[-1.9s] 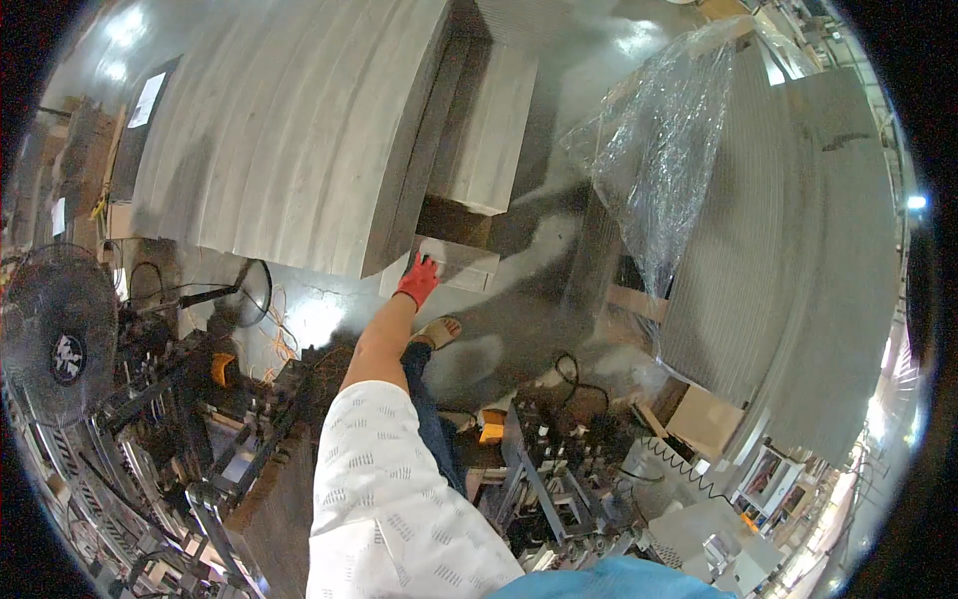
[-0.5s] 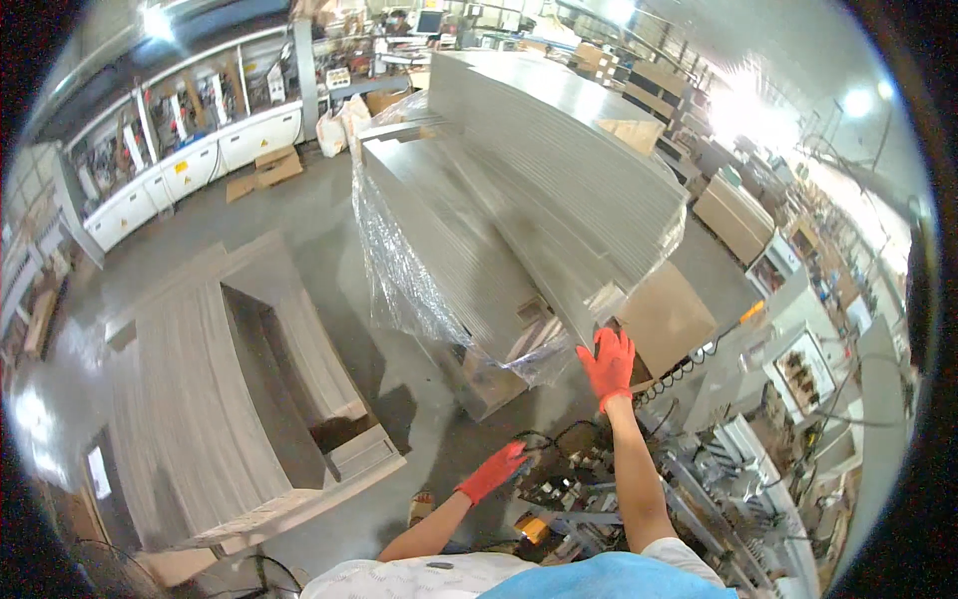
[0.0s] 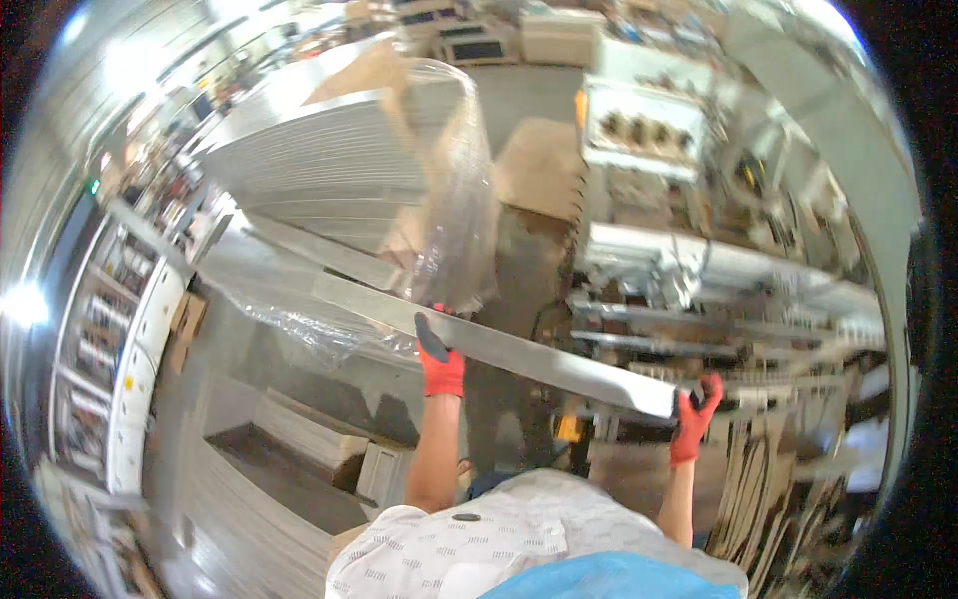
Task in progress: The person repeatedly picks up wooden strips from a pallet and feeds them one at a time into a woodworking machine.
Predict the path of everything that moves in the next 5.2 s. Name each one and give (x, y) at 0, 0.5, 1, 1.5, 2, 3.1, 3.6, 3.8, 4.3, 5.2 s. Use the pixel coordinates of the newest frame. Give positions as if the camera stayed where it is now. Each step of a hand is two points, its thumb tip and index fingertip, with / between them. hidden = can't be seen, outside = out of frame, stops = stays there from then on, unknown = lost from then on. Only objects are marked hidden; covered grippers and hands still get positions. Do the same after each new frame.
long grey wooden strip: (486, 346) (597, 359) (600, 323) (626, 317) (621, 313) (617, 315) (631, 312) (636, 312) (621, 308) (509, 423)
left hand: (437, 316)/(453, 302) (570, 329)/(577, 318) (464, 316)/(462, 303) (490, 300)/(487, 291) (479, 288)/(485, 290) (445, 280)/(427, 272) (435, 271)/(453, 261) (477, 276)/(480, 267) (533, 281)/(543, 286) (431, 424)/(430, 413)
right hand: (686, 398)/(698, 385) (726, 427)/(720, 417) (696, 334)/(704, 336) (697, 330)/(704, 331) (696, 335)/(709, 331) (685, 352)/(706, 332) (685, 350)/(704, 331) (682, 348)/(701, 329) (683, 341)/(702, 327) (666, 405)/(658, 386)

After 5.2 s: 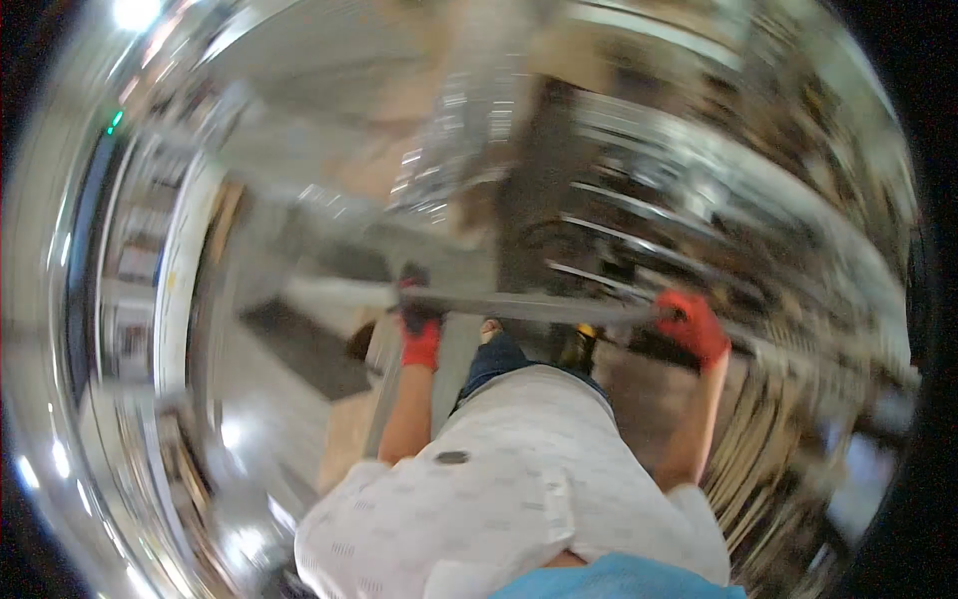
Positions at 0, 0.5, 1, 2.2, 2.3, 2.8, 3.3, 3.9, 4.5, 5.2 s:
long grey wooden strip: (501, 305) (359, 325) (315, 347) hidden hidden hidden hidden hidden hidden hidden
long grey wooden strip: hidden hidden (323, 107) (484, 202) (501, 212) (611, 244) (642, 202) (631, 205) (635, 200) (626, 207)
left hand: (414, 299)/(417, 287) (394, 312)/(387, 327) (355, 352)/(338, 366) (397, 198)/(415, 181) (396, 199)/(414, 181) (412, 191)/(423, 180) (420, 153)/(432, 145) (448, 159)/(439, 150) (448, 148)/(431, 142) (437, 154)/(447, 145)
right hand: (662, 326)/(657, 302) (448, 333)/(445, 322) (530, 324)/(530, 321) (636, 291)/(655, 277) (669, 307)/(685, 295) (761, 318)/(769, 326) (708, 238)/(724, 249) (725, 249)/(738, 257) (713, 253)/(735, 258) (709, 271)/(731, 264)

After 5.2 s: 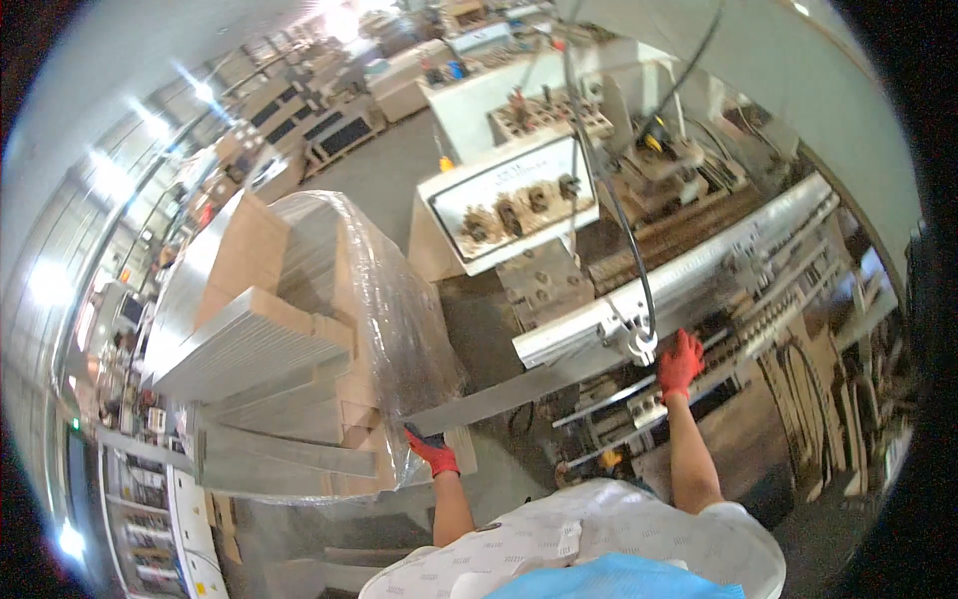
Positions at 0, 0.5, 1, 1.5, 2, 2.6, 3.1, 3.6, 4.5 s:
long grey wooden strip: (576, 367) (591, 356) (575, 363) (556, 387) (481, 523) outside outside hidden hidden
long grey wooden strip: hidden hidden hidden hidden hidden (264, 460) (264, 460) (298, 434) (553, 428)
left hand: (405, 433)/(406, 419) (440, 413)/(446, 401) (505, 387)/(514, 382) (513, 409)/(512, 400) (446, 535)/(451, 524) outside outside (487, 517)/(484, 508) (371, 481)/(382, 467)
right hand: (670, 353)/(680, 332) (664, 350)/(676, 331) (660, 347)/(675, 325) (666, 334)/(685, 322) (616, 415)/(614, 400) (586, 492)/(576, 487) (562, 506)/(559, 501) (396, 432)/(403, 440) (718, 381)/(709, 374)

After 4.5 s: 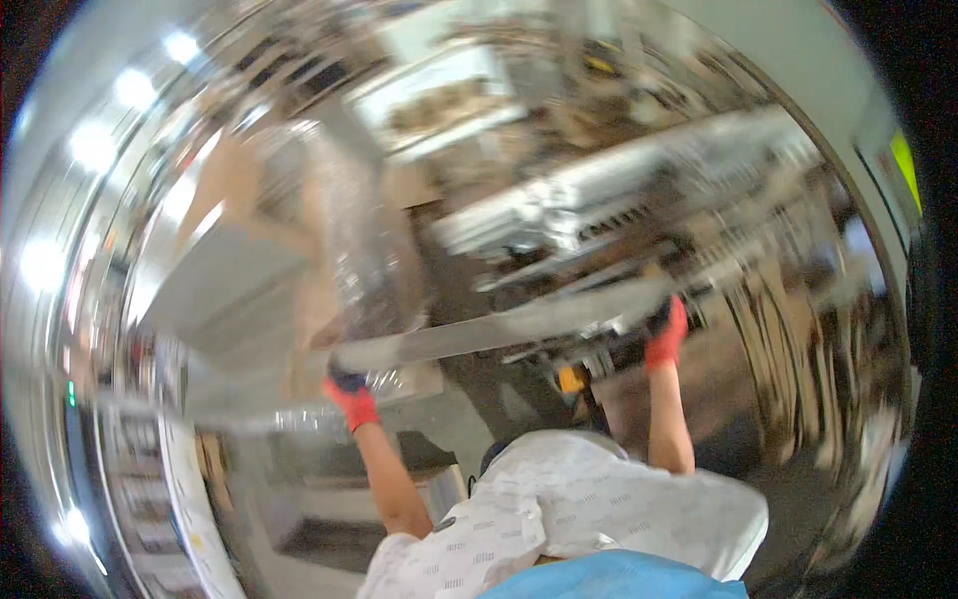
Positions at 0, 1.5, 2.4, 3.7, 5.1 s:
long grey wooden strip: (501, 329) (536, 262) (521, 266) (516, 265) (380, 481)
left hand: (325, 375)/(335, 361) (367, 324)/(353, 322) (430, 313)/(436, 308) (478, 294)/(466, 286) (358, 493)/(364, 490)
right hand: (673, 299)/(665, 292) (625, 247)/(639, 235) (629, 266)/(632, 256) (641, 259)/(642, 252) (425, 426)/(434, 425)

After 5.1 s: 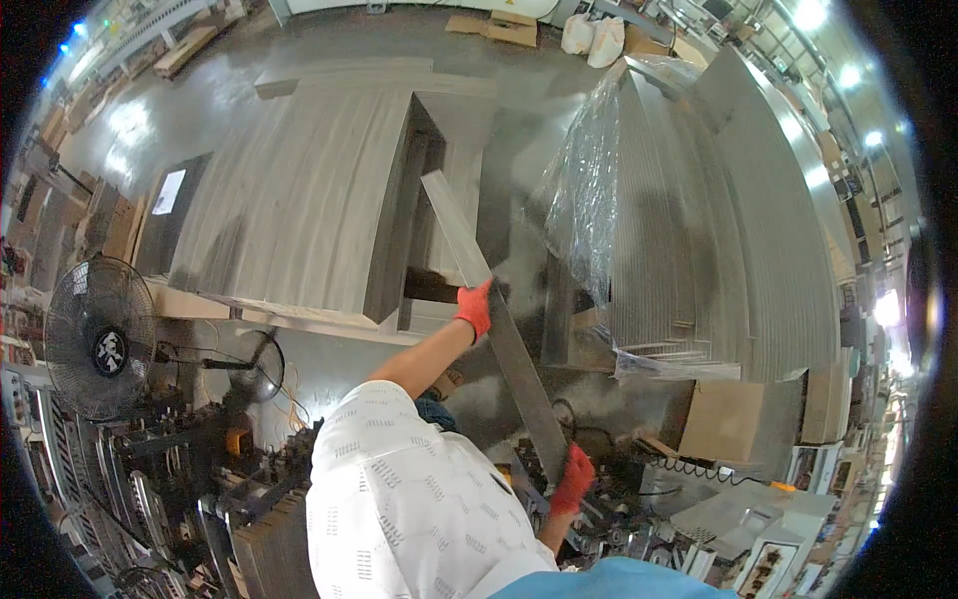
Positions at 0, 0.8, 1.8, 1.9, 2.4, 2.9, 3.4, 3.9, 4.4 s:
long grey wooden strip: (497, 322) (404, 217) hidden hidden hidden hidden hidden hidden hidden
long grey wooden strip: hidden hidden (734, 231) (734, 226) (720, 224) (719, 210) (721, 218) (720, 267) (732, 463)
left hand: (484, 280)/(483, 285) (416, 295)/(403, 274) (504, 285)/(499, 276) (519, 257)/(516, 249) (683, 137)/(683, 125) (693, 129)/(682, 118) (694, 130)/(685, 117) (708, 198)/(701, 179) (728, 295)/(759, 286)
right hand: (574, 445)/(565, 444) (504, 489)/(505, 482) (730, 297)/(735, 295) (726, 292)/(733, 289) (732, 350)/(739, 346) (732, 354)/(739, 353) (728, 362)/(734, 368) (719, 471)/(713, 473) (691, 597)/outside

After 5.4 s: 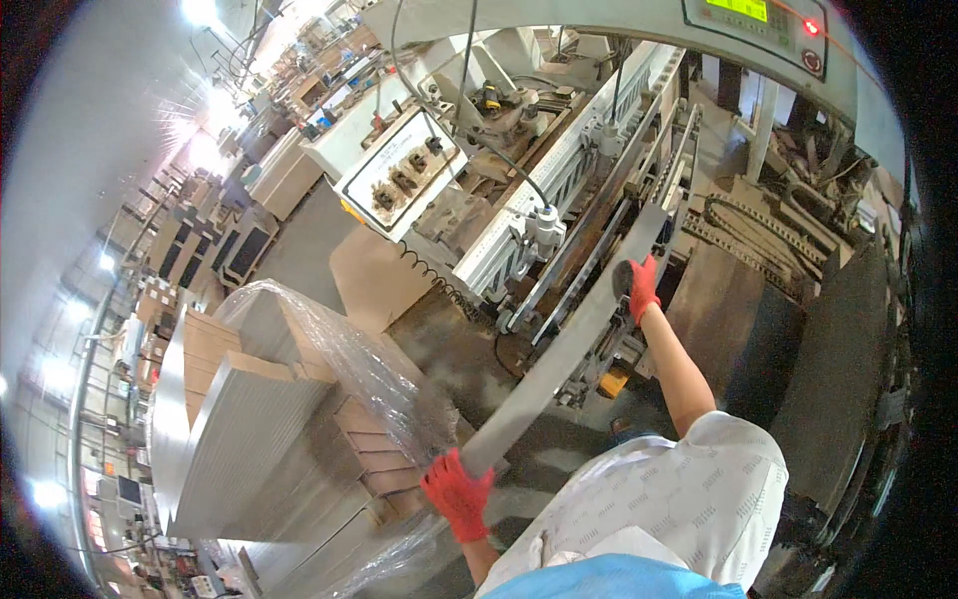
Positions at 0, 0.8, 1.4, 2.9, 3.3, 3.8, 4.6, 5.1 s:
long grey wooden strip: (569, 347) (542, 268) (557, 265) (542, 279) (539, 282) (532, 284) (517, 382) (522, 519)
left hand: (488, 466)/(459, 449) (454, 407)/(430, 391) (464, 401)/(440, 394) (473, 372)/(485, 374) (467, 371)/(478, 373) (455, 375)/(464, 367) (506, 422)/(505, 411) (513, 585)/(513, 573)
right hand: (636, 260)/(644, 251) (575, 247)/(583, 230) (596, 243)/(603, 223) (601, 249)/(596, 240) (599, 248)/(592, 235) (602, 236)/(597, 215) (622, 178)/(616, 157) (569, 292)/(540, 264)

